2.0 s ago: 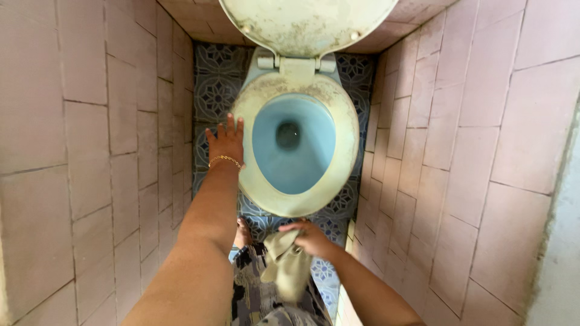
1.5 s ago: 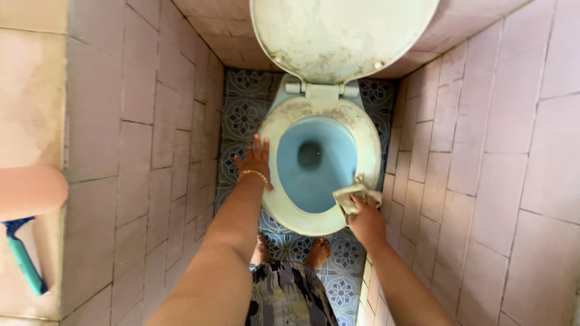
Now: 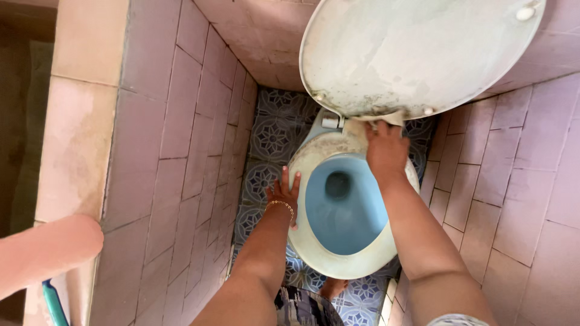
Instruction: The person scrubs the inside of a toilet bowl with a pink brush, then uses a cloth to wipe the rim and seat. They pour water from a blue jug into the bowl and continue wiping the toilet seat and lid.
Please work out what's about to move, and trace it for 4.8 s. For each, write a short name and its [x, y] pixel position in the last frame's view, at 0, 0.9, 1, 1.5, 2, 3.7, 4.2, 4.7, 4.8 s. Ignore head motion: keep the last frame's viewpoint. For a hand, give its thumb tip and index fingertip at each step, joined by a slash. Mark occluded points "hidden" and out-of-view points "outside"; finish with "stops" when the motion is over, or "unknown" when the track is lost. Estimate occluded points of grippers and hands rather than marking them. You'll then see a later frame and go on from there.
beige cloth: [372, 124] [363, 124] [370, 119] [479, 82] [348, 123] [387, 248] [271, 325] [295, 203] [301, 222]
white toilet lid: [412, 50] [412, 50] [412, 50] [412, 50] [412, 50] [412, 50] [417, 88] [424, 143] [424, 163]
left hand: [293, 230]/[297, 173] [292, 233]/[294, 174] [292, 232]/[294, 174] [290, 231]/[295, 174] [293, 232]/[300, 174] [304, 178]/[300, 141] unknown
right hand: [379, 145]/[369, 124] [370, 144]/[352, 125] [384, 133]/[370, 110] [432, 96]/[471, 68] [361, 128]/[371, 111] [377, 273]/[379, 243] [285, 318]/[278, 314] [294, 225]/[292, 201] [297, 245]/[296, 222]

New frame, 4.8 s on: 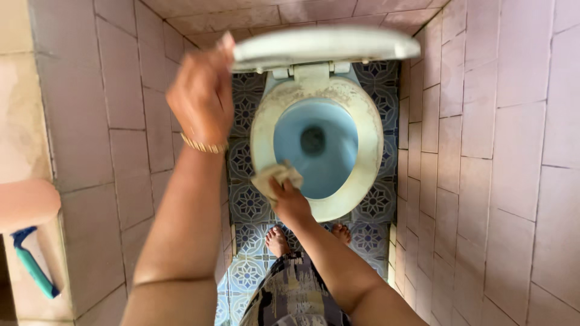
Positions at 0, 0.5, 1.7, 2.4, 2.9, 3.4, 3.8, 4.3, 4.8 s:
beige cloth: [276, 178] [392, 276] [325, 180] [348, 118] [335, 77] [295, 68] [305, 82] [276, 99] [266, 121]
white toilet lid: [319, 45] [320, 141] [326, 136] stops
left hand: [219, 60]/[226, 54] [272, 195]/[287, 189] [319, 213]/[281, 186] [319, 213]/[276, 186] [322, 217]/[279, 191] stops
right hand: [277, 201]/[271, 179] [396, 266]/[390, 264] [317, 204]/[313, 189] [325, 147]/[331, 127] [334, 109]/[326, 94] [294, 89]/[285, 84] [314, 105]/[305, 87] [272, 115]/[270, 112] [273, 127]/[270, 120]

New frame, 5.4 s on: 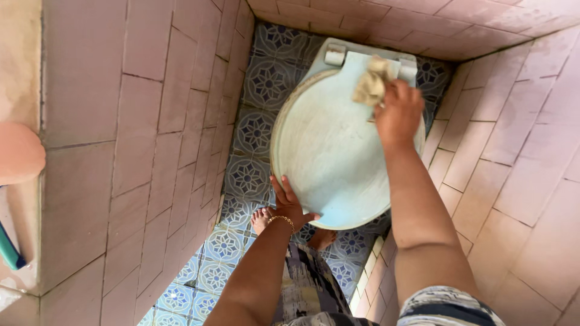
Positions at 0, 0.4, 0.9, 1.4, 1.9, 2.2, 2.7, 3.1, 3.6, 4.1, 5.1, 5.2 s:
beige cloth: [374, 81] [402, 76] [395, 192] [413, 130] [319, 219] [341, 211] [366, 95] [284, 119] [326, 51] [384, 51] [401, 120] [398, 121]
left hand: [318, 220]/[279, 179] [321, 214]/[282, 174] [322, 217]/[284, 177] [316, 208]/[312, 151] [307, 201]/[308, 141] [305, 204]/[305, 144] [307, 207]/[312, 150] [307, 209]/[309, 155] [304, 210]/[310, 150] [306, 207]/[311, 147] [311, 199]/[313, 138] [312, 198]/[313, 137]
right hand: [375, 110]/[378, 88] [406, 88]/[412, 81] [386, 204]/[402, 199] [410, 150]/[420, 135] [320, 233]/[318, 216] [342, 213]/[350, 198] [350, 115]/[362, 94] [287, 124]/[277, 116] [329, 55]/[335, 44] [389, 61]/[398, 50] [391, 141]/[402, 126] [382, 149]/[396, 129]

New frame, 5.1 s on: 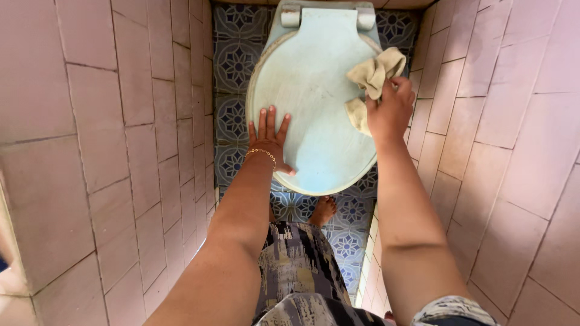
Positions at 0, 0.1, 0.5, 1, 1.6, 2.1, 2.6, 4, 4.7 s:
beige cloth: [373, 80] [371, 81] [333, 174] [305, 186] [273, 79] [276, 163] [387, 188] [237, 267] outside
left hand: [293, 176]/[286, 113] [294, 175]/[286, 112] [292, 175]/[285, 111] [290, 174]/[285, 111] [279, 202]/[249, 183] [244, 174]/[231, 160] [309, 173]/[274, 135] [287, 192]/[265, 162] outside/[195, 314]
right hand: [367, 103]/[375, 85] [359, 113]/[370, 90] [347, 175]/[343, 158] [301, 193]/[302, 181] [268, 100]/[263, 80] [269, 185]/[258, 175] [368, 196]/[363, 194] [234, 234]/[231, 229] outside/[211, 325]

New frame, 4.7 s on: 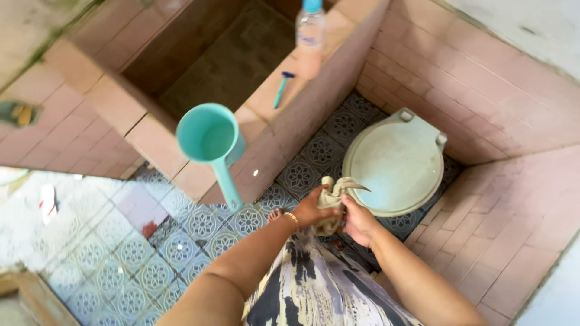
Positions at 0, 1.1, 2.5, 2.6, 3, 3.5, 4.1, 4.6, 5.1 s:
beige cloth: [333, 199] [187, 156] [198, 139] [194, 141] [190, 139] [192, 139] [196, 136] [206, 135] [206, 135]
turquoise plastic water dipper: [209, 136] [283, 159] [432, 100] [357, 102] [225, 78] [216, 110] [222, 99] [432, 195] [506, 212]
left hand: [337, 212]/[327, 186] [196, 154]/[186, 139] [205, 149]/[196, 139] [202, 150]/[193, 141] [200, 149]/[191, 140] [200, 148]/[191, 139] [203, 141]/[184, 126] [243, 123]/[240, 97] [271, 125]/[276, 102]
right hand: [344, 195]/[335, 194] [273, 199]/[276, 201] [346, 126]/[365, 111] [292, 127]/[303, 110] [228, 92]/[230, 92] [216, 99]/[224, 115] [253, 112]/[254, 131] [436, 219]/[428, 220] [510, 215]/[512, 214]

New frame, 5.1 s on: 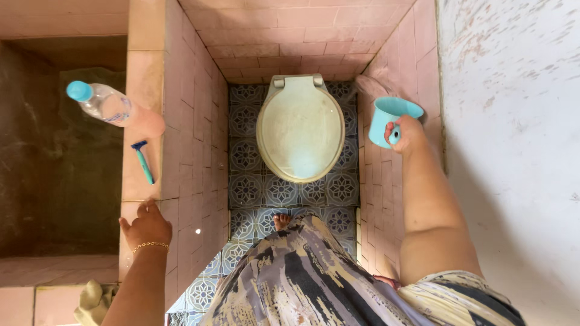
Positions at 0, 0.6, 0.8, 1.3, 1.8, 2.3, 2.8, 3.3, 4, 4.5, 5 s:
turquoise plastic water dipper: [393, 121] [386, 207] [383, 206] [355, 207] [349, 156] [86, 250] [97, 219] [70, 250] [183, 247] [214, 117] [241, 118]
left hand: [161, 222]/[147, 199] [166, 217]/[157, 197] [171, 216]/[160, 196] [170, 218]/[159, 198] [164, 222]/[156, 202] [124, 291]/[105, 284] [111, 312]/[101, 304] [109, 303]/[105, 295] [128, 291]/[125, 282] [118, 292]/[116, 287] [114, 292]/[110, 286]
right hand: [397, 124]/[397, 122] [391, 214]/[388, 213] [377, 213]/[375, 212] [336, 227]/[344, 225] [333, 208]/[340, 188] [168, 260]/[153, 253] [121, 243]/[126, 242] [83, 250]/[103, 255] [227, 272]/[227, 276] [219, 130]/[221, 136] [268, 135]/[265, 135]

